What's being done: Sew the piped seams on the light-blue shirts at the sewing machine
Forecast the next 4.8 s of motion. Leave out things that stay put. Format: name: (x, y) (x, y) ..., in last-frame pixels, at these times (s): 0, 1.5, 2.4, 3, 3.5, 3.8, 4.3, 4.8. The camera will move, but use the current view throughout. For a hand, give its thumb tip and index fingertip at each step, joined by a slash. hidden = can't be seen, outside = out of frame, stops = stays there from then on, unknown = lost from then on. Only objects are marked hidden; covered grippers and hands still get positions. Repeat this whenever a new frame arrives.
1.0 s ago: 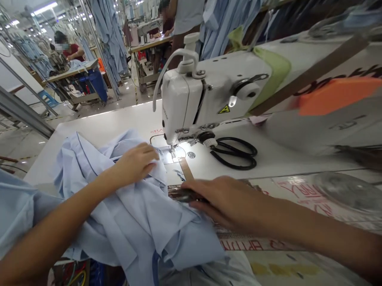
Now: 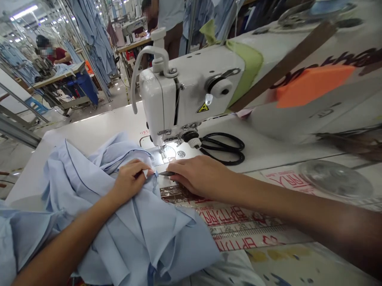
small metal thread snips: (167, 174) (164, 173) (163, 169) (161, 168) (159, 173) (166, 178) (157, 203) (185, 188)
left hand: (152, 170)/(154, 173) (146, 162)/(148, 169) (138, 148)/(145, 154) (138, 149)/(145, 153) (138, 147)/(144, 153) (138, 149)/(140, 164) (100, 124)/(105, 125) (162, 166)/(156, 166)
right hand: (172, 174)/(172, 174) (166, 175)/(171, 178) (165, 172)/(167, 173) (164, 171)/(168, 173) (162, 175)/(166, 176) (168, 182)/(170, 175) (148, 192)/(144, 201) (203, 195)/(178, 187)

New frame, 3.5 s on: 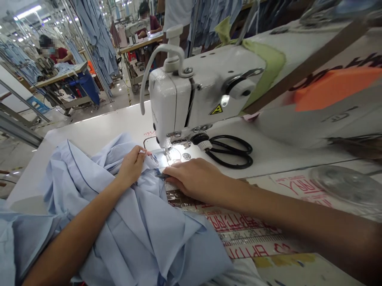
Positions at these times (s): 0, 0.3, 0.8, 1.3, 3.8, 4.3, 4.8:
light-blue piped shirt: (131, 216) (129, 216) (122, 216) (125, 220) (125, 199) (115, 230) (122, 218)
small metal thread snips: (164, 176) (171, 181) (165, 207) (192, 192) hidden hidden hidden
left hand: (143, 148)/(148, 154) (144, 150)/(145, 166) (105, 124)/(111, 125) (167, 168)/(161, 168) unknown
right hand: (167, 177)/(171, 178) (173, 185)/(175, 177) (155, 195)/(150, 204) (211, 200)/(185, 190) unknown

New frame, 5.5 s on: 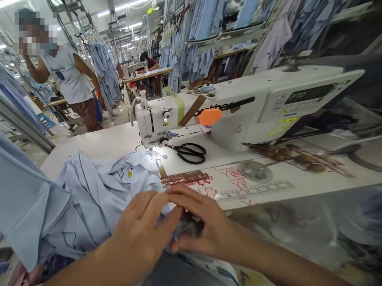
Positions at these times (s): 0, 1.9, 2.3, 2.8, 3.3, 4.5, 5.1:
light-blue piped shirt: (107, 203) (114, 201) (114, 202) (115, 205) (115, 205) (118, 210) (118, 204)
small metal thread snips: (190, 219) hidden (159, 169) (169, 177) (169, 178) (165, 167) (165, 174)
left hand: (166, 219)/(177, 207) (147, 161)/(148, 159) (146, 159)/(146, 157) (153, 165)/(156, 164) (153, 163)/(159, 160) (152, 165)/(157, 164) (153, 167)/(151, 170)
right hand: (173, 250)/(162, 201) (169, 157)/(167, 154) (162, 163)/(160, 164) (169, 172)/(164, 171) (171, 171)/(166, 171) (161, 164)/(159, 165) (167, 168)/(157, 164)

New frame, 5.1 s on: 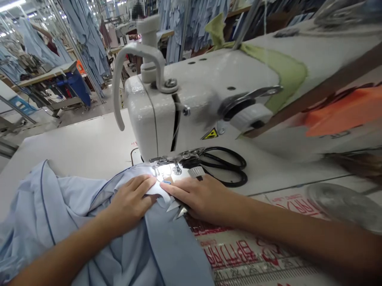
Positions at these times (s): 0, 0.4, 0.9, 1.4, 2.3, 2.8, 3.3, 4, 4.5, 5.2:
light-blue piped shirt: (107, 230) (108, 229) (109, 230) (110, 230) (112, 226) (112, 225) (111, 235) (112, 239) (112, 238) (110, 218)
small metal thread snips: (178, 208) (175, 198) (178, 197) (178, 197) (181, 197) (180, 197) (174, 180) (175, 174) (177, 195) (171, 202)
left hand: (157, 198)/(154, 199) (156, 198)/(160, 196) (157, 196)/(158, 198) (156, 200)/(159, 199) (157, 188)/(157, 189) (156, 188)/(159, 189) (158, 191)/(158, 194) (154, 185)/(163, 183) (156, 187)/(151, 191) (150, 179)/(144, 187)
right hand: (180, 194)/(163, 186) (187, 188)/(162, 179) (188, 189)/(163, 180) (186, 187)/(163, 180) (190, 186)/(174, 184) (191, 186)/(174, 184) (172, 178)/(165, 174) (173, 173)/(170, 169) (177, 189)/(173, 187) (178, 188)/(168, 190)

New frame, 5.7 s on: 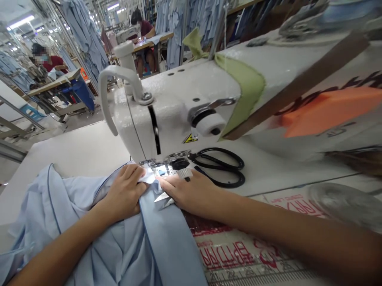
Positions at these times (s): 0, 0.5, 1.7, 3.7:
light-blue piped shirt: (104, 230) (103, 244) (103, 245) (105, 236)
small metal thread snips: (165, 200) (177, 177) (173, 187) (172, 200)
left hand: (143, 190)/(144, 189) (138, 193)/(145, 185) (146, 215)/(161, 209) (159, 222)/(164, 222)
right hand: (173, 188)/(160, 182) (178, 174)/(174, 173) (179, 180)/(161, 176) (167, 193)/(158, 188)

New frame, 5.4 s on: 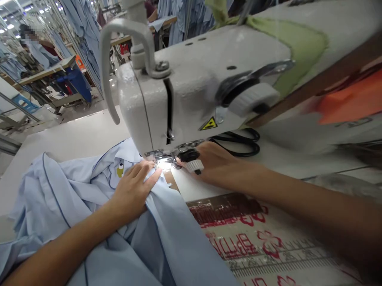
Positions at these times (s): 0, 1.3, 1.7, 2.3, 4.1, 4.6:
light-blue piped shirt: (110, 222) (116, 236) (115, 233) (116, 240) (111, 224) (114, 224)
left hand: (152, 186)/(162, 172) (154, 186)/(163, 175) (154, 187)/(161, 174) (155, 187)/(163, 174) (154, 174)/(157, 175) (156, 177)/(160, 175)
right hand: (184, 159)/(188, 168) (180, 164)/(172, 165) unknown

